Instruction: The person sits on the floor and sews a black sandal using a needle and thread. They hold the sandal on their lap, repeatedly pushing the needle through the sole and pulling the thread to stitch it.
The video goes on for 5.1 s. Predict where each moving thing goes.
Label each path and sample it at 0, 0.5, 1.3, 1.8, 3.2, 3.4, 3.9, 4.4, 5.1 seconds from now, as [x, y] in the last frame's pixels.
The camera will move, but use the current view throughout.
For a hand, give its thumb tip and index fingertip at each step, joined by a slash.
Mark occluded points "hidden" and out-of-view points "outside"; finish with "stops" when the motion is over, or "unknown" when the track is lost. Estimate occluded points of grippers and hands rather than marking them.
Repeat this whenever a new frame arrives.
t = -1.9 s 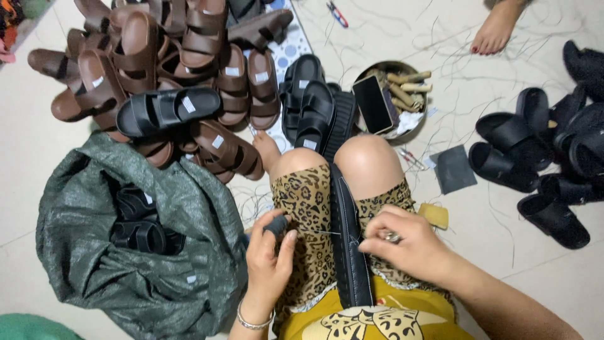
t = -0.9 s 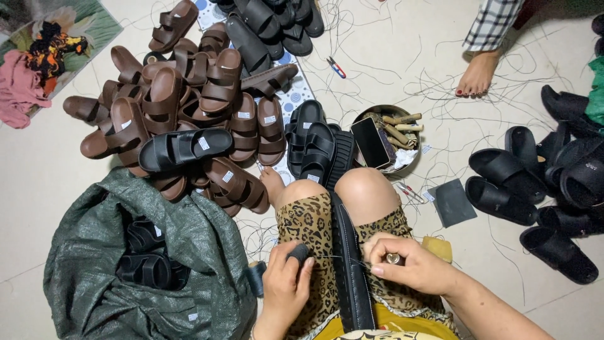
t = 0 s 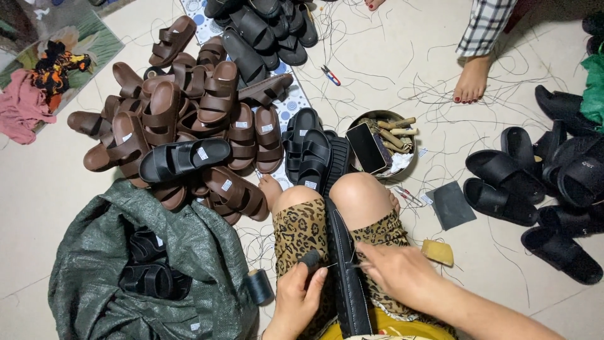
black sandal: [347, 269] [347, 269] [347, 269] [347, 269] [347, 269] [347, 269] [344, 257] [342, 257] [336, 251]
stitching awl needle: [366, 265] [471, 201] [383, 254] [376, 256] [468, 227] [452, 231] [403, 243] [358, 254] [359, 255]
sewing thread: [340, 264] [342, 263] [333, 278] [341, 260] [331, 265] [336, 262] [332, 263] [328, 263] [326, 258]
left hand: [321, 272]/[312, 279] [279, 273]/[286, 271] [330, 291]/[319, 309] [328, 265]/[317, 218] [306, 250]/[303, 234] [320, 255]/[317, 238] [338, 275]/[326, 251] [310, 291]/[317, 293] [306, 250]/[305, 237]
right hand: [369, 265]/[363, 252] [457, 198]/[456, 184] [377, 237]/[390, 258] [384, 277]/[355, 257] [458, 232]/[440, 217] [388, 264]/[368, 254] [341, 260]/[343, 254] [354, 260]/[350, 241] [399, 262]/[380, 248]

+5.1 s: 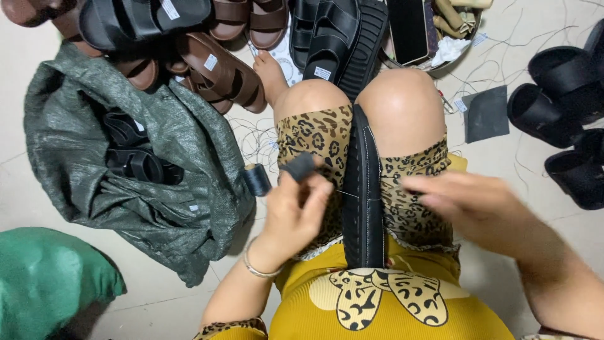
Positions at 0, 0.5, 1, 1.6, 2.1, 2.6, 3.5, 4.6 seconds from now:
stitching awl needle: [386, 189] [387, 189] [382, 188] [385, 194] [399, 198] [434, 206] [414, 190] [409, 197]
sewing thread: [347, 194] [343, 192] [338, 191] [354, 196] [346, 188] [340, 184] [350, 184] [372, 198]
left hand: [323, 181]/[323, 165] [356, 212]/[352, 190] [254, 189]/[241, 180] [345, 195]/[345, 185] [323, 185]/[317, 167] [217, 163]/[219, 166] [221, 181]/[191, 174] [364, 202]/[351, 194]
right hand: [440, 209]/[420, 189] [393, 196]/[381, 192] [378, 193]/[380, 183] [384, 201]/[379, 178] [416, 222]/[426, 238] [422, 211]/[426, 228] [424, 189]/[407, 184] [385, 198]/[384, 199]

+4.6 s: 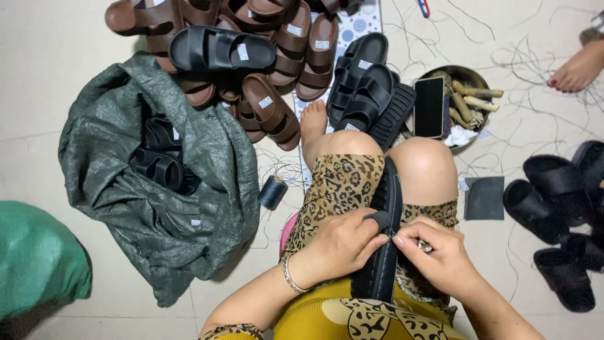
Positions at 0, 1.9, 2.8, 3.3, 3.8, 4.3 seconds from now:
stitching awl needle: [421, 245] hidden hidden [421, 232] [391, 226] [408, 229]
sewing thread: [391, 236] [364, 223] [375, 236] [393, 227] [387, 224] [381, 221]
left hand: [385, 237]/[373, 229] [267, 183]/[272, 176] [357, 252]/[340, 261] [380, 247]/[387, 188] [380, 247]/[384, 189] [367, 241]/[364, 247]

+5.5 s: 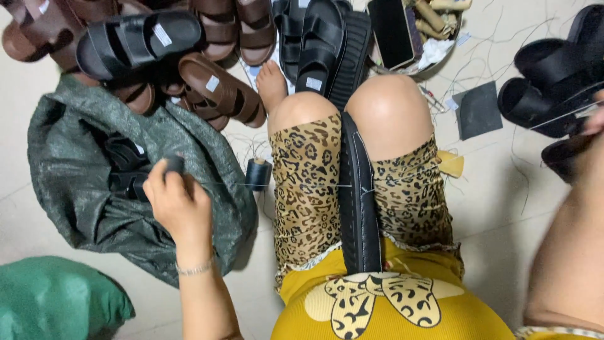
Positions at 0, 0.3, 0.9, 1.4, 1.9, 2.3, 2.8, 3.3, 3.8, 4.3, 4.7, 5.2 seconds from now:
stitching awl needle: [583, 112] [432, 183] [413, 181] [398, 178] [367, 181] [384, 176] [433, 184] [387, 191] [393, 182] [409, 198] [423, 212] [448, 161]
sewing thread: [330, 186] [353, 201] [348, 202] [358, 189] [354, 192] [350, 194] [346, 180] [348, 180] [344, 180] [341, 183] [372, 190] [349, 196]
left hand: [189, 174]/[190, 179] [354, 229]/[327, 241] [333, 224]/[320, 233] [354, 213]/[339, 168] [361, 208]/[343, 143] [319, 213]/[329, 210] [314, 179]/[304, 156] [306, 180]/[300, 158] [316, 181]/[315, 163] [238, 186]/[245, 176] [355, 229]/[359, 189] [319, 235]/[333, 236]
right hand: [598, 100]/[567, 103] [414, 171]/[406, 152] [434, 146]/[443, 162] [402, 198]/[373, 179] [373, 188]/[380, 184] [378, 186]/[373, 159] [428, 207]/[413, 186] [390, 194]/[382, 183] [401, 183]/[390, 177] unknown

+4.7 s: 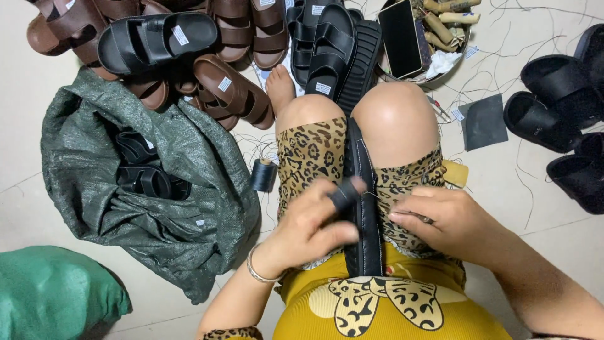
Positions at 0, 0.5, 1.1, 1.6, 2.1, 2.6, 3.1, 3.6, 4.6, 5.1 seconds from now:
black sandal: [361, 198] [361, 198] [363, 192] [354, 204] [354, 182] [354, 180] [358, 173] stops
stitching awl needle: [422, 218] [447, 169] hidden hidden [412, 181] [388, 172] [396, 180] [406, 190] hidden hidden
sewing thread: [373, 195] [350, 199] [302, 190] [348, 192] [348, 188] [348, 184] [351, 168] [372, 178] [354, 127] [345, 163]
left hand: [354, 231]/[360, 193] [319, 236]/[333, 238] [217, 202]/[222, 192] [338, 217]/[329, 154] [362, 205]/[360, 132] [332, 195]/[322, 192] [326, 165]/[323, 169] [376, 206]/[367, 217] [299, 30]/[320, 23] [296, 133]/[284, 104]
right hand: [395, 220]/[389, 211] [439, 162]/[442, 181] [363, 203]/[379, 168] [419, 209]/[400, 181] [416, 198]/[383, 178] [386, 177]/[377, 145] [466, 187]/[437, 157] [405, 192]/[390, 196] [424, 186]/[404, 208] [429, 179]/[414, 157]

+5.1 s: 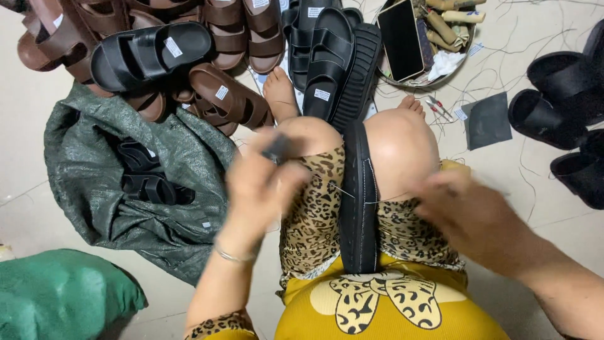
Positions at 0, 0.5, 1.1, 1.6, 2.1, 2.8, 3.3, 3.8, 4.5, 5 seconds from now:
black sandal: [359, 198] [356, 197] [359, 198] [359, 199] [359, 199] [359, 199] [359, 199] [371, 201] [365, 214] [375, 210]
stitching awl needle: hidden [411, 198] [380, 192] [384, 194] [389, 195] [449, 171] [507, 148] [408, 225] [490, 208] [432, 221]
sewing thread: [345, 193] [355, 201] [349, 194] [353, 195] [348, 188] [367, 193] [346, 186] [433, 200] [362, 223] [413, 212]
left hand: [296, 166]/[283, 138] [358, 224]/[321, 208] [329, 204]/[320, 205] [328, 192]/[321, 184] [341, 216]/[334, 216] [356, 131]/[363, 119] [234, 98]/[241, 114] [349, 220]/[335, 202] [298, 220]/[282, 193] [380, 240]/[375, 172]
right hand: [430, 205]/[415, 182] [417, 218]/[378, 196] [380, 202]/[375, 183] [467, 208]/[443, 175] [408, 211]/[396, 203] [398, 227]/[402, 228] [462, 146]/[455, 147] [379, 208]/[390, 180] [469, 211]/[476, 167] [425, 233]/[401, 218]

